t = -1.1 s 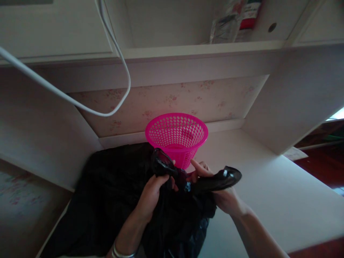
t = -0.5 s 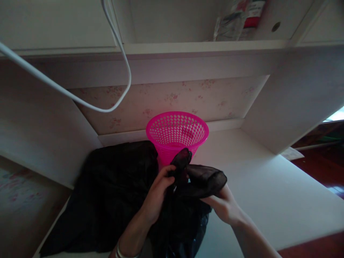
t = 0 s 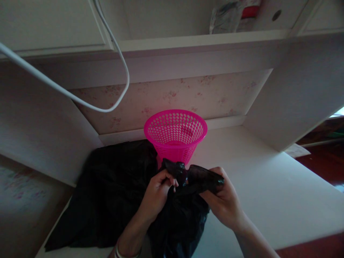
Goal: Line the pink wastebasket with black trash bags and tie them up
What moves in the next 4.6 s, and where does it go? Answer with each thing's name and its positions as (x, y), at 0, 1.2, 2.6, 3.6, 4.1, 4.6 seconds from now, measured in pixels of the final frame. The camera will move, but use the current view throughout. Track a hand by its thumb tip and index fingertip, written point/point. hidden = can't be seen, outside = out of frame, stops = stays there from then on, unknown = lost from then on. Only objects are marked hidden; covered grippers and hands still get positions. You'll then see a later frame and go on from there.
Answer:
filled black trash bag: (180, 219) (180, 226) (178, 221) (180, 224) (183, 229) (183, 221)
left hand: (176, 179)/(174, 185) (198, 210)/(205, 210) (180, 183)/(181, 180) (186, 207)/(191, 203) (181, 216)/(187, 211) outside
right hand: (196, 184)/(201, 183) (185, 174)/(183, 179) (184, 203)/(177, 207) (190, 204)/(175, 181) (188, 181)/(183, 175) (193, 161)/(192, 160)

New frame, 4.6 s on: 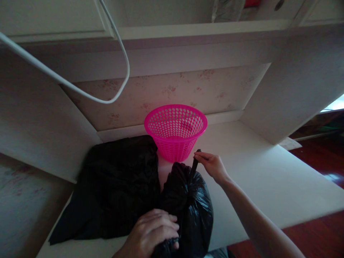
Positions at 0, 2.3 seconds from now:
filled black trash bag: (187, 209) (236, 146)
left hand: (178, 250)/(181, 243) (171, 206)/(174, 203)
right hand: (195, 154)/(193, 154) (239, 128)/(238, 128)

